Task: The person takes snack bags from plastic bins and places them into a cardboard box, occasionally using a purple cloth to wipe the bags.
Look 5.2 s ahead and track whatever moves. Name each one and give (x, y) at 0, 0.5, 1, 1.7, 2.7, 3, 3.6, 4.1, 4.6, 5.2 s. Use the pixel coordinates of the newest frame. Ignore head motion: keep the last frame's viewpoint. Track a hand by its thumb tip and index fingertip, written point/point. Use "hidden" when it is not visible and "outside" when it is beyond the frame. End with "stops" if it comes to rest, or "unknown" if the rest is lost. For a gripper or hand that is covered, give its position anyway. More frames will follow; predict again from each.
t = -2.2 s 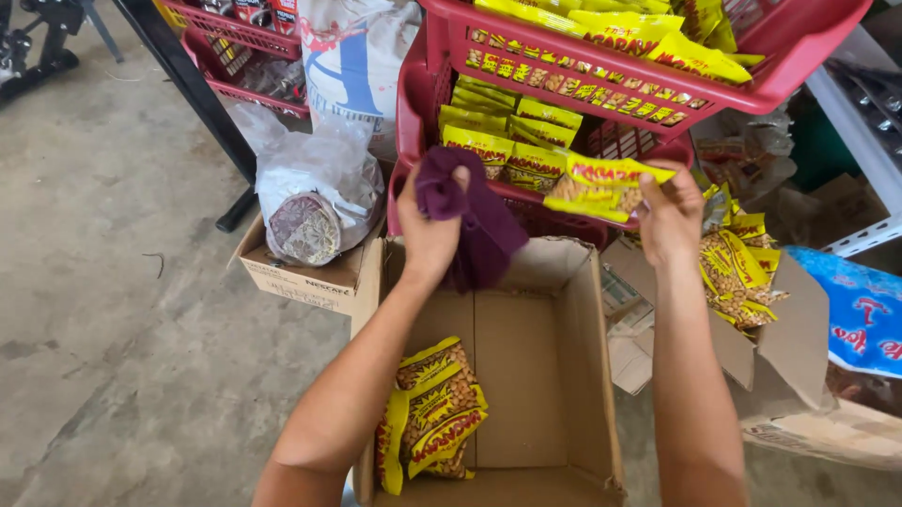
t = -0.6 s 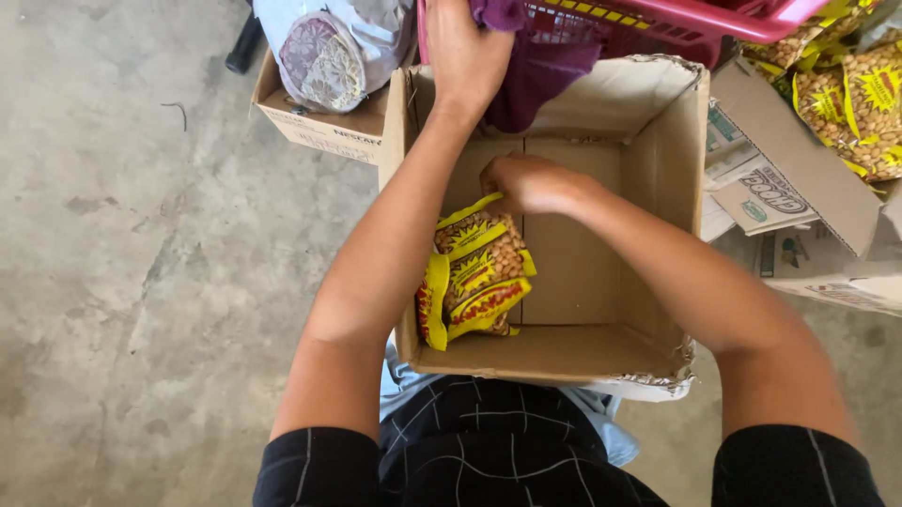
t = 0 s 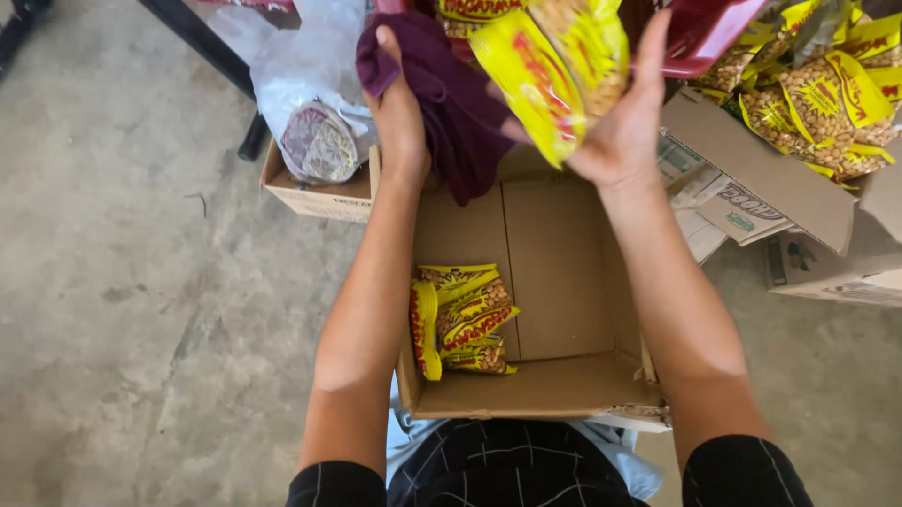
purple cloth: (444, 106) (513, 93) (504, 86) (449, 89) (539, 185) (482, 158) (534, 138) (511, 122) (493, 107) (524, 107)
yellow Nagaraya snack bag: (557, 70) (572, 66) (563, 91) (553, 81) (652, 55) (563, 69) (620, 53) (564, 79) (564, 93) (580, 69)
left hand: (383, 42)/(401, 29) (539, 101)/(541, 55) (529, 87)/(512, 22) (455, 79)/(440, 35) (544, 115)/(540, 113) (501, 90)/(473, 53) (499, 81)/(490, 29) (531, 87)/(491, 1) (512, 76)/(485, 13) (557, 116)/(542, 46)
right hand: (668, 18)/(530, 9) (578, 55)/(576, 6) (579, 64)/(523, 24) (585, 75)/(528, 48) (609, 74)/(654, 31) (557, 85)/(624, 39) (619, 56)/(610, 46) (555, 109)/(537, 67) (552, 114)/(543, 54) (591, 94)/(541, 66)

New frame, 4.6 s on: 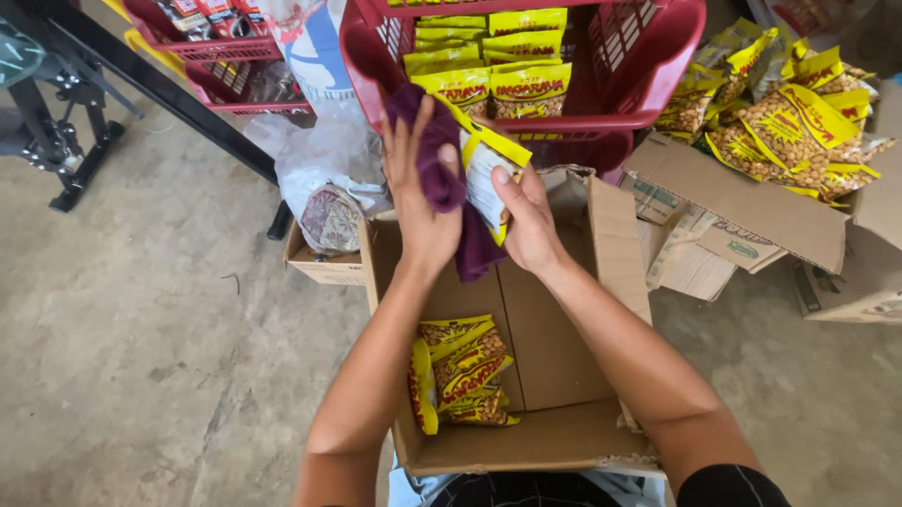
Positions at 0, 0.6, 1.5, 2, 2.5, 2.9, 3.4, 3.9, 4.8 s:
purple cloth: (444, 176) (472, 173) (484, 256) (486, 234) (474, 164) (532, 193) (453, 204) (485, 214) (494, 208)
yellow Nagaraya snack bag: (488, 162) (504, 142) (495, 148) (517, 119) (510, 177) (495, 127) (517, 186) (544, 81) (511, 114)
left hand: (454, 151)/(428, 107) (502, 178)/(476, 126) (492, 176)/(470, 173) (488, 159)/(471, 154) (481, 155)/(469, 87) (555, 201)/(553, 140) (492, 172)/(471, 142) (465, 225)/(473, 197) (471, 210)/(474, 186)
right hand: (493, 177)/(483, 130) (526, 157)/(488, 138) (492, 235)/(484, 114) (567, 118)/(549, 98) (522, 160)/(464, 163) (547, 124)/(530, 147) (530, 184)/(528, 170) (577, 62)/(573, 49) (553, 133)/(558, 108)

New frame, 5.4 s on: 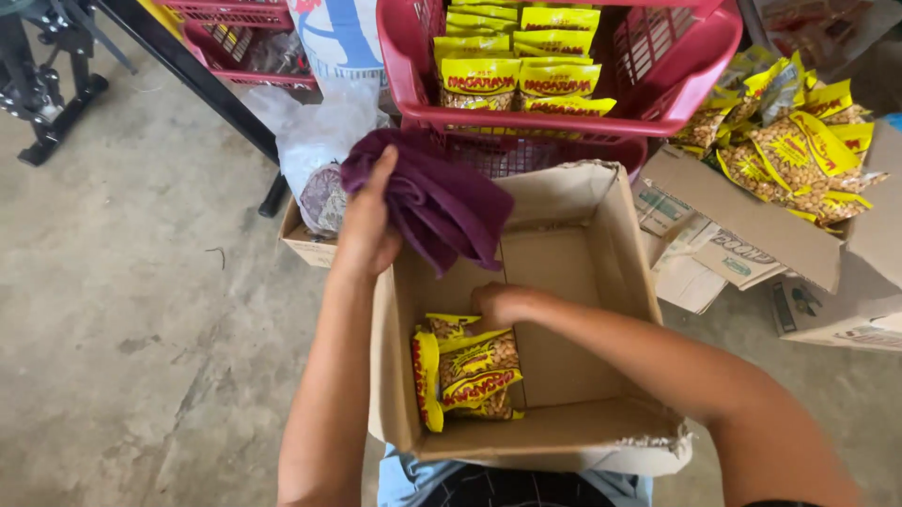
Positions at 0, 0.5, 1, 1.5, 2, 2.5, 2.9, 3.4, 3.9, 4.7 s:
purple cloth: (434, 200) (576, 232) (634, 236) (652, 224) (513, 215) (548, 254) (548, 296) (505, 288) (471, 301) (396, 203)
yellow Nagaraya snack bag: (454, 328) (561, 140) (601, 154) (565, 162) (661, 201) (602, 261) (612, 282) (532, 303) (557, 216) (522, 45)
left hand: (392, 140)/(395, 152) (559, 263)/(615, 208) (622, 252)/(663, 201) (654, 243)/(688, 176) (579, 208)/(585, 125) (561, 231)/(558, 207) (548, 289)/(577, 255) (519, 225)/(551, 212) (494, 261)/(514, 243) (402, 161)/(424, 124)
right hand: (468, 334)/(486, 327) (588, 200)/(587, 149) (666, 189)/(623, 169) (693, 208)/(606, 214) (762, 204)/(672, 171) (663, 238)/(661, 183) (635, 240)/(630, 243) (568, 259)/(561, 248) (643, 174)/(590, 129) (548, 57)/(553, 40)

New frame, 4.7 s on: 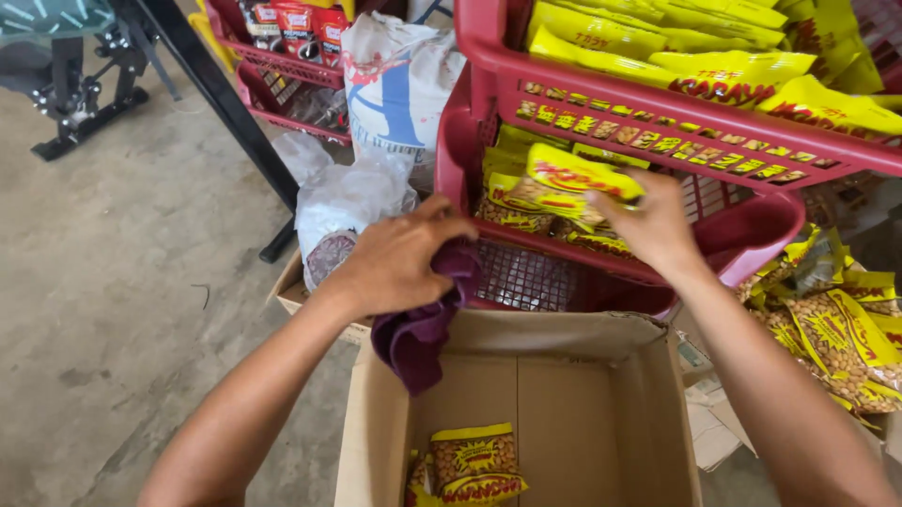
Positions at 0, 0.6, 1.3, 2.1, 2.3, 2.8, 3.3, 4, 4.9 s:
purple cloth: (423, 321) (437, 278) (424, 268) (408, 356) (390, 281) (661, 324) (672, 367) (511, 350) (577, 369)
yellow Nagaraya snack bag: (592, 239) (589, 229) (585, 217) (600, 223) (605, 224) (617, 228) stops
yellow Nagaraya snack bag: (575, 183) (518, 198) (526, 207) stops
yellow Nagaraya snack bag: (476, 465) (476, 465) (476, 465) (467, 401) (533, 332) (729, 319) (701, 336) (603, 340) (641, 315)
left hand: (438, 279)/(468, 245) (484, 226)/(479, 213) (484, 215)/(473, 197) (403, 363)/(417, 327) (418, 296)/(431, 268) (660, 404)/(707, 335) (702, 449)/(733, 371) (605, 362)/(599, 300) (617, 431)/(617, 341)
right hand: (598, 198)/(606, 185) (538, 222)/(535, 184) (590, 211)/(601, 202) (463, 438)/(490, 416) (571, 332)/(540, 330) (821, 362)/(684, 281) (724, 361)/(672, 310) (665, 341)/(641, 290) (661, 375)/(596, 385)

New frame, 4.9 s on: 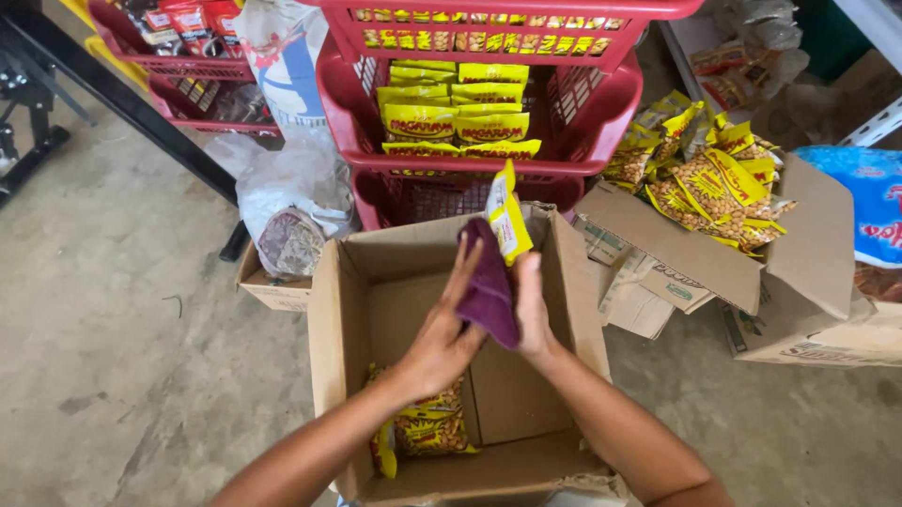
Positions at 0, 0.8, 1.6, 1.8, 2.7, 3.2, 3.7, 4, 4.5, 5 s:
purple cloth: (486, 282) (425, 345) (424, 354) (424, 354) (424, 354) (424, 354) (424, 354) (424, 354) (420, 337) (323, 247)
yellow Nagaraya snack bag: (507, 215) (473, 333) (436, 175) (459, 131) (487, 148) hidden hidden hidden hidden hidden
yellow Nagaraya snack bag: (431, 399) (431, 399) (431, 399) (431, 399) (431, 399) (431, 399) (431, 399) (431, 399) (431, 401) (480, 276)
left hand: (495, 310)/(482, 238) (453, 343)/(458, 298) (421, 208)/(424, 165) (446, 152)/(458, 124) (480, 165)/(488, 144) (511, 144)/(490, 101) (510, 135)/(486, 84) (426, 284)/(440, 276) (396, 318)/(413, 313) (277, 259)/(272, 239)
right hand: (529, 258)/(489, 285) (478, 332)/(486, 333) (530, 165)/(544, 142) (519, 168)/(519, 151) (516, 94)/(523, 95) (539, 54)/(512, 106) (532, 77)/(539, 97) (516, 181)/(511, 170) (447, 404)/(462, 399) (496, 285)/(502, 246)

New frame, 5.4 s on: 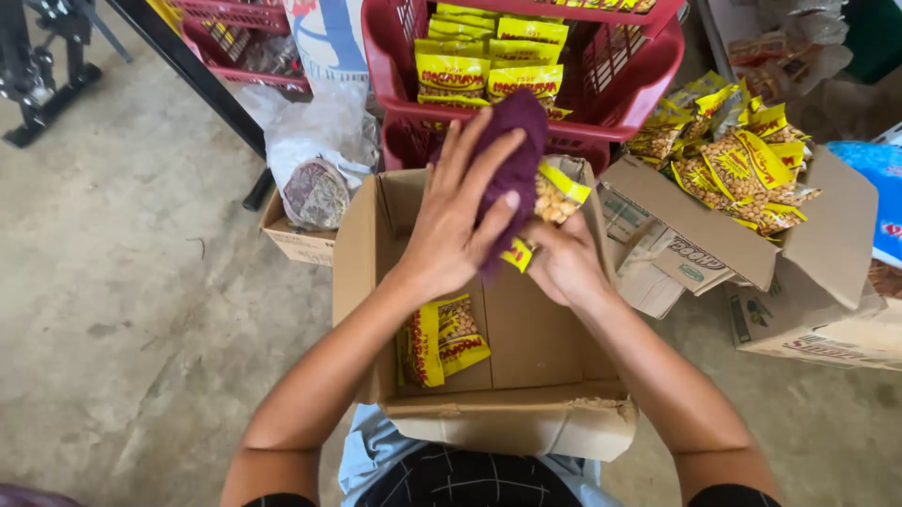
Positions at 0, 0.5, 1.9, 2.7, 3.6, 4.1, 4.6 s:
purple cloth: (505, 166) (537, 201) (482, 245) (478, 270) (429, 255) (445, 308) (451, 309)
yellow Nagaraya snack bag: (547, 204) (580, 205) (549, 209) (517, 269) (593, 115) (566, 60) hidden
left hand: (514, 193)/(523, 133) (539, 231)/(564, 199) (508, 228)/(494, 188) (488, 287)/(487, 255) (406, 280)/(433, 227) (427, 304)/(445, 281) (440, 301)/(442, 290)
right hand: (512, 225)/(516, 181) (535, 237)/(556, 181) (585, 231)/(621, 177) (510, 292)/(521, 278) (658, 129)/(632, 113) (584, 77)/(574, 73) (571, 51)/(577, 32)

